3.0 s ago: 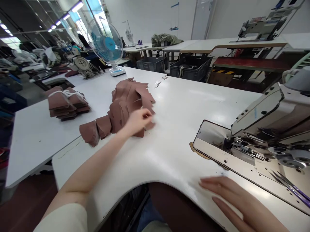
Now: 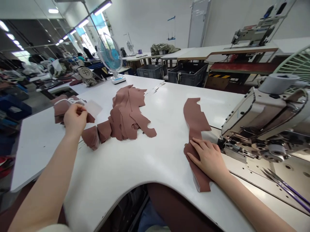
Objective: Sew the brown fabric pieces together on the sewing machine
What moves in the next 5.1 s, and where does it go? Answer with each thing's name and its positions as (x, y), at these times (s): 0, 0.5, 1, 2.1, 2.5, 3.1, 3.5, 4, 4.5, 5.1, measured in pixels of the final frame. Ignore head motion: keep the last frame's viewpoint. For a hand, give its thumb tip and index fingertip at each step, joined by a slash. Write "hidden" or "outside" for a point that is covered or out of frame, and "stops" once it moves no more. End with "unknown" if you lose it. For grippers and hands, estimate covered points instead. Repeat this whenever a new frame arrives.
long brown fabric panel: (196, 132) (209, 128) (205, 129) (201, 128) (204, 134) (204, 132) (205, 130) (207, 128) stops
small pale-backed fabric piece: (93, 109) (205, 138) (206, 139) (205, 143) (209, 150) (209, 150) (213, 147) stops
left hand: (88, 114)/(87, 109) (195, 142)/(204, 136) (202, 142)/(201, 143) (201, 145)/(198, 144) (202, 148)/(209, 151) (206, 150)/(212, 150) (209, 148)/(216, 147) (211, 148)/(218, 146) (210, 145)/(218, 146) (210, 145)/(214, 148)
right hand: (189, 151)/(189, 142) (209, 164)/(204, 153) (221, 161)/(211, 153) (228, 168)/(220, 157) (211, 172)/(209, 158) (213, 168)/(209, 157) (218, 163)/(213, 153) (224, 161)/(218, 152) (220, 160)/(215, 151) (223, 163)/(215, 155)

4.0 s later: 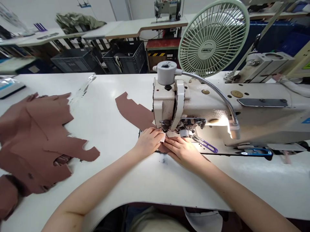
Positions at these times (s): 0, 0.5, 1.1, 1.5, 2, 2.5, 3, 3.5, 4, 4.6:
long brown fabric panel: (149, 124) (149, 123) (148, 123) (146, 122) (146, 118) (153, 159) (151, 155) (149, 149) (153, 115) (152, 126)
left hand: (159, 140)/(163, 136) (157, 138)/(163, 136) (156, 139)/(160, 140) (157, 138)/(161, 138) (160, 137)/(160, 140) (158, 138)/(160, 140) (160, 136)/(162, 139) (155, 135)/(162, 135) (157, 135)/(161, 135) (151, 120)/(157, 116)
right hand: (167, 151)/(163, 143) (166, 150)/(161, 143) (169, 150)/(162, 146) (167, 150)/(161, 142) (162, 151)/(158, 150) (155, 160)/(155, 146) (149, 167)/(151, 146) (146, 159)/(150, 142) (147, 155)/(150, 140) (148, 153)/(147, 137)

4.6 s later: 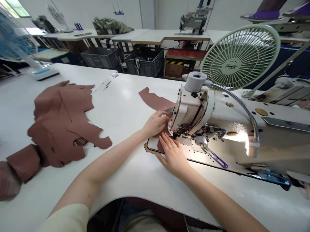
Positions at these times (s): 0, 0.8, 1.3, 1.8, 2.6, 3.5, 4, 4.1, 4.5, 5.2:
long brown fabric panel: (165, 128) (161, 228) hidden hidden hidden hidden hidden hidden hidden hidden
long brown fabric panel: (78, 116) (78, 116) (78, 116) (104, 124) (151, 134) (159, 130) (159, 132) (159, 132) (158, 130) (157, 127)
small pale-backed fabric piece: hidden hidden hidden hidden (3, 154) (166, 138) (167, 142) (168, 143) (169, 145) (172, 142)
left hand: (164, 122)/(170, 119) (124, 213)/(144, 205) (123, 225)/(136, 208) (145, 186)/(145, 162) (4, 149)/(8, 154) (156, 145)/(160, 146) (161, 146)/(166, 147) (161, 146)/(166, 147) (164, 148)/(172, 145) (167, 145)/(174, 141)

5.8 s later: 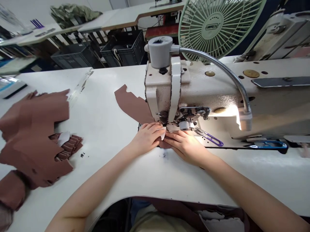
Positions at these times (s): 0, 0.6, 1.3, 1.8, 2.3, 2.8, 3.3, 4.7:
long brown fabric panel: (147, 120) (148, 120) (147, 116) (154, 155) (151, 153) (149, 147) (154, 111) (153, 113)
left hand: (157, 136)/(165, 131) (156, 136)/(164, 132) (158, 132)/(161, 133) (159, 132)/(159, 136) (160, 134)/(162, 136) (158, 132)/(162, 135) (158, 129)/(160, 131) (146, 110)/(144, 101)
right hand: (171, 143)/(163, 138) (170, 147)/(164, 142) (162, 151)/(161, 137) (156, 151)/(152, 147) (147, 161)/(150, 143) (142, 160)/(148, 142) (142, 150)/(148, 136) (146, 146)/(148, 129)

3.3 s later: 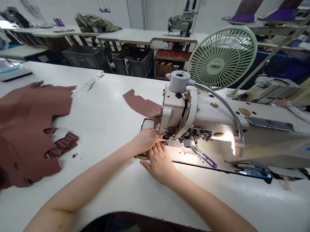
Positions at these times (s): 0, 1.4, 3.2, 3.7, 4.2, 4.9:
long brown fabric panel: (35, 124) (35, 124) (78, 138) (133, 142) (142, 142) (148, 131)
small pale-backed fabric piece: hidden hidden hidden outside (66, 168) (154, 142)
left hand: (158, 141)/(159, 143) (150, 120)/(148, 111) (109, 183)/(116, 177) outside unknown
right hand: (140, 160)/(147, 146) (144, 156)/(148, 139) (143, 189)/(133, 177) (136, 164)/(126, 152) (141, 166)/(137, 153) (157, 161)/(154, 152)

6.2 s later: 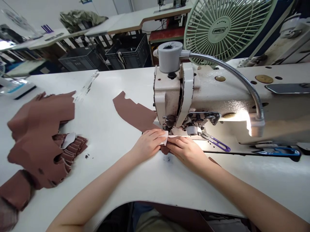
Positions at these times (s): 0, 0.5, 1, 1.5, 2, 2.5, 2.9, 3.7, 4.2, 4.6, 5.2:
long brown fabric panel: (152, 126) (153, 122) (153, 121) (152, 121) (152, 118) (157, 157) (157, 155) (153, 150) (159, 113) stops
small pale-backed fabric piece: (164, 137) (167, 135) (167, 134) (167, 134) (167, 132) (168, 134) (168, 133) (167, 131) hidden hidden hidden
left hand: (159, 141)/(166, 139) (161, 138)/(169, 135) (160, 136)/(168, 134) (159, 137)/(167, 135) (163, 133)/(166, 135) (163, 135)/(162, 141) (163, 133)/(163, 137) (162, 133)/(167, 137) (164, 132)/(165, 134) (164, 132)/(166, 133) (151, 111)/(149, 102)
right hand: (170, 148)/(164, 145) (174, 144)/(167, 141) (171, 145)/(166, 141) (172, 146)/(167, 140) (167, 149)/(162, 142) (160, 153)/(158, 147) (153, 165)/(157, 143) (144, 160)/(152, 139) (146, 153)/(154, 137) (147, 153)/(154, 137) (150, 148)/(153, 131)

